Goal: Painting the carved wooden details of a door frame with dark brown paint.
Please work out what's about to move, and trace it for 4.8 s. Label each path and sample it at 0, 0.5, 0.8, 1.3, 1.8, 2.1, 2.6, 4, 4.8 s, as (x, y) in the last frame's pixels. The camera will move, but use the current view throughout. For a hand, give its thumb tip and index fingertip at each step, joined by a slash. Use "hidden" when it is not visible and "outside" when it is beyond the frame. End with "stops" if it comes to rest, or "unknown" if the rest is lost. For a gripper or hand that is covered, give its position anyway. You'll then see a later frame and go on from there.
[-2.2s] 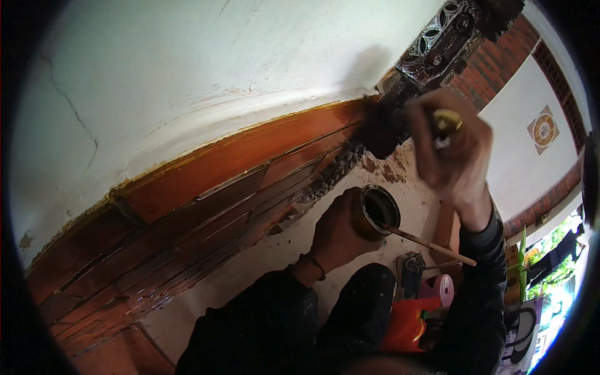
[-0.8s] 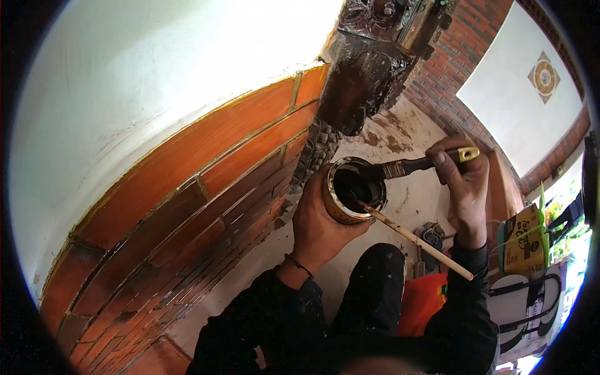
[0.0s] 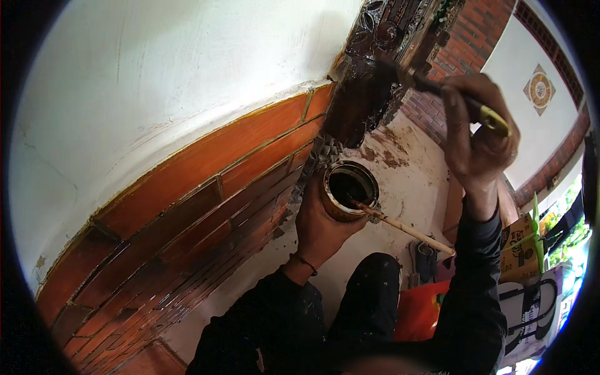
open can of dark brown paint: (350, 191) (352, 194) (354, 196) (359, 200) stops
paintbrush with yellow-tipped dark handle: (439, 90) (416, 128) (441, 95) (430, 45) (386, 51) (386, 48) (384, 51) (373, 98) (393, 88)
long wooden stick: (406, 228) (408, 230) (409, 233) (415, 240) stops
left hand: (365, 217)/(333, 171) (366, 221)/(336, 175) (369, 225)/(339, 177) (371, 226)/(345, 180) (368, 230)/(342, 180) (369, 228)/(343, 181) (370, 230)/(345, 183) (368, 232)/(343, 182) (367, 233)/(340, 182)
right hand: (441, 95)/(443, 84) (420, 115)/(419, 108) (454, 89)/(449, 80) (426, 33)/(425, 33) (376, 38)/(386, 41) (378, 31)/(392, 35) (380, 29)/(392, 32) (370, 79)/(380, 79) (382, 81)/(389, 79)

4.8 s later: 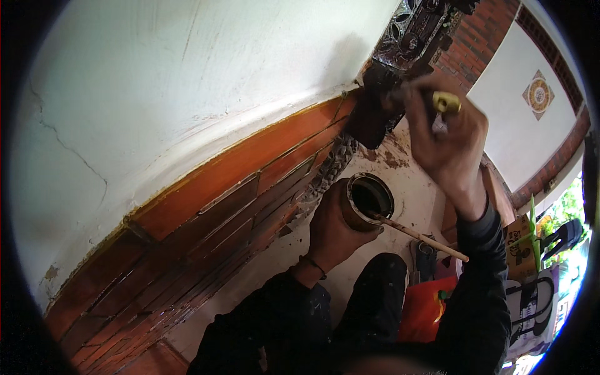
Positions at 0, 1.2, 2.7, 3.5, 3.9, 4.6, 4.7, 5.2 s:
open can of dark brown paint: (368, 201) (368, 223) (348, 237) (338, 225) (335, 206) (299, 236) (300, 240) (325, 235)
paintbrush with yellow-tipped dark handle: (414, 98) (445, 63) (444, 108) (405, 195) (407, 168) (380, 154) (379, 169) (356, 236)
long wooden stick: (420, 237) (403, 275) (382, 290) (327, 270) (313, 256) (298, 318) (304, 321) (310, 310)
left hand: (378, 231)/(353, 182) (373, 254)/(360, 201) (361, 266)/(336, 217) (350, 256)/(331, 207) (346, 237)/(329, 193) (314, 253)/(289, 227) (323, 263)/(290, 228) (344, 261)/(314, 218)
right hand: (405, 92)/(411, 91) (453, 60)/(448, 53) (455, 111)/(449, 107) (399, 202)/(412, 193) (412, 176)/(411, 171) (400, 165)/(392, 158) (403, 175)/(394, 170) (368, 258)/(367, 248)

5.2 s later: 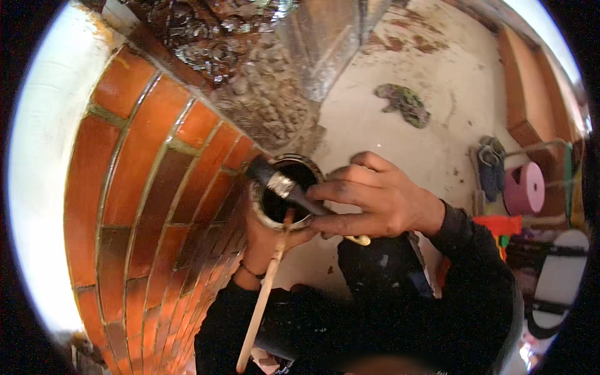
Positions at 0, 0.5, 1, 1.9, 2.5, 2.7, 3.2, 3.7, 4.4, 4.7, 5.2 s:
open can of dark brown paint: (288, 192) (277, 198) (273, 246) (283, 261) (282, 257) (285, 227) (280, 235) (284, 196) (277, 221) (296, 208) (317, 196)
paintbrush with yellow-tipped dark handle: (304, 199) (297, 207) (264, 272) (283, 279) (282, 275) (290, 247) (287, 249) (292, 204) (281, 231) (302, 218) (321, 208)
long wooden stick: (265, 291) (250, 283) (252, 323) (272, 336) (264, 340) (260, 336) (266, 339) (254, 291) (240, 315) (260, 304) (308, 288)
crumpled green-gray rag: (404, 104) (404, 104) (412, 101) (344, 182) (337, 199) (342, 179) (337, 199) (389, 182) (353, 176) (356, 209) (356, 209)
left hand: (317, 224)/(276, 172) (297, 249)/(273, 210) (263, 275)/(256, 264) (281, 266)/(263, 254) (278, 277)/(259, 260) (265, 267)/(256, 251) (287, 266)/(270, 237) (301, 231)/(276, 197) (299, 256)/(269, 215) (306, 239)/(276, 196) (338, 235)/(298, 171)
right hand: (336, 226)/(318, 217) (342, 236)/(306, 220) (410, 119)/(415, 108) (326, 186)/(325, 166) (340, 198)/(334, 184) (329, 198)/(322, 189) (334, 224)/(318, 214) (400, 162)/(404, 149) (354, 161)/(352, 148) (392, 143)/(397, 118) (352, 226)/(329, 237)

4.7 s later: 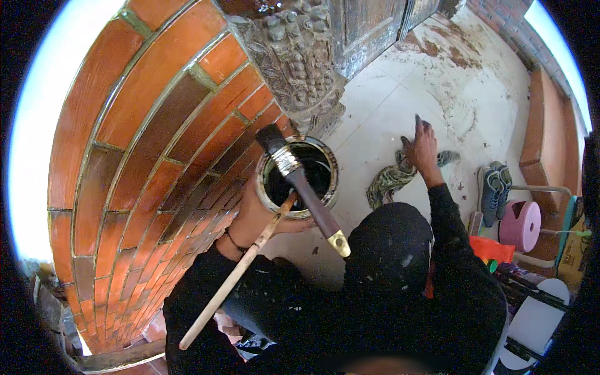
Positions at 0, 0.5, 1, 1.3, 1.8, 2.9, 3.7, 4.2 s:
open can of dark brown paint: (297, 176) (323, 167) (310, 158) (316, 162) (308, 146) (305, 145) (289, 125) (287, 133)
paintbrush with yellow-tipped dark handle: (302, 187) (327, 178) (361, 143) (315, 149) (358, 134) (364, 118) (359, 86) (287, 62)
long wooden stick: (238, 270) (292, 262) (314, 254) (339, 254) (341, 224) (355, 223) (339, 196) (341, 214)
left hand: (300, 211)/(280, 160) (335, 213)/(309, 138) (326, 205)/(286, 126) (331, 206)/(299, 131) (329, 187)/(291, 121) (326, 181)/(285, 122) (321, 160)/(268, 105) (317, 168)/(266, 111)
right hand: (404, 139)/(414, 116) (354, 205)/(330, 210) (370, 146)/(389, 113) (325, 156)/(317, 137) (376, 115)/(387, 102) (371, 117)/(383, 98) (387, 85)/(377, 85) (307, 85)/(284, 76)

